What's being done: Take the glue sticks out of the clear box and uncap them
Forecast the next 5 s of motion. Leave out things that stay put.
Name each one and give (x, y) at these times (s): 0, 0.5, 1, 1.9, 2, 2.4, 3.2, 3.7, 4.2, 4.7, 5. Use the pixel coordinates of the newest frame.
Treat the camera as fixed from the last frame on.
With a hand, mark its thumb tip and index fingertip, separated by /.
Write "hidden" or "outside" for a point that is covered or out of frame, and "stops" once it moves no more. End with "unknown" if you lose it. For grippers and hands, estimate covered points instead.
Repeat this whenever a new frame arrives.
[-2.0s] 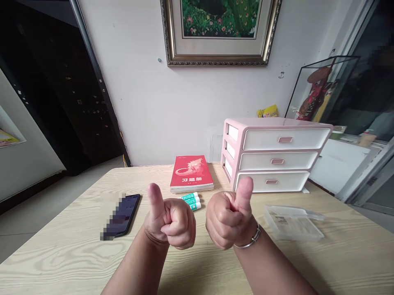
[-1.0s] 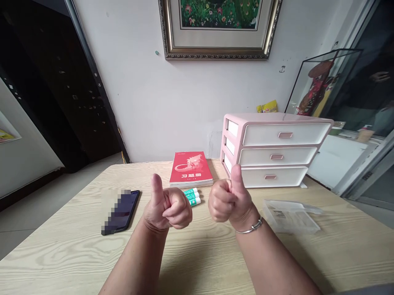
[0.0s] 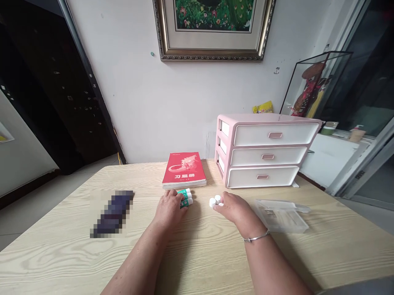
green and white glue stick: (183, 203) (184, 206) (186, 208) (192, 200) (191, 200) (187, 200) (181, 207) (184, 207) (190, 210) (177, 209) (172, 209)
white glue stick cap: (220, 205) (220, 205) (220, 202) (203, 186) (202, 186) (198, 189) (195, 201) (197, 202) (200, 206) (189, 198) (192, 203)
left hand: (185, 207)/(183, 200) (186, 210)/(186, 206) (187, 211)/(187, 209) (200, 201)/(201, 199) (200, 200)/(201, 197) (198, 200)/(200, 196) (192, 207)/(194, 209) (197, 209)/(197, 211) (200, 212)/(200, 213) (187, 194)/(187, 208) (180, 192)/(179, 207)
right hand: (217, 206)/(222, 204) (223, 205)/(221, 204) (219, 202)/(222, 202) (207, 185)/(201, 185) (206, 186)/(200, 185) (201, 190)/(197, 187) (197, 203)/(193, 197) (197, 197)/(196, 201) (202, 194)/(199, 200) (212, 185)/(205, 187) (219, 181)/(212, 185)

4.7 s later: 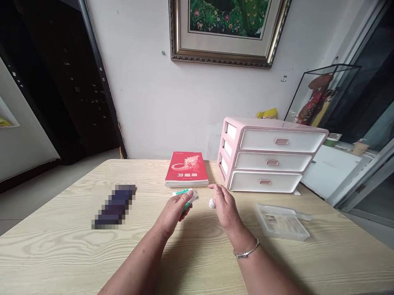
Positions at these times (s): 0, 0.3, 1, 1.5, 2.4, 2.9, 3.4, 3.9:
green and white glue stick: (187, 205) (180, 205) (195, 213) (192, 221) stops
green and white glue stick: (183, 196) (183, 196) (183, 196) (187, 197) (194, 196) (194, 200) stops
white glue stick cap: (195, 196) (197, 201) (200, 212) (200, 215) stops
white glue stick cap: (218, 198) (218, 198) (218, 198) (218, 199) (211, 187) (205, 195) (202, 198) (201, 199)
left hand: (192, 192)/(190, 206) (184, 189)/(182, 204) (204, 214)/(193, 217) (194, 203)/(191, 204) (193, 194)/(196, 196) (200, 203)/(201, 207) (200, 205)/(201, 208) (200, 206)/(201, 202)
right hand: (217, 185)/(208, 187) (223, 182)/(215, 185) (223, 191)/(221, 189) (221, 200)/(217, 194) (215, 186)/(209, 184) (208, 196)/(203, 189) (204, 199)/(199, 192) (203, 193)/(202, 201)

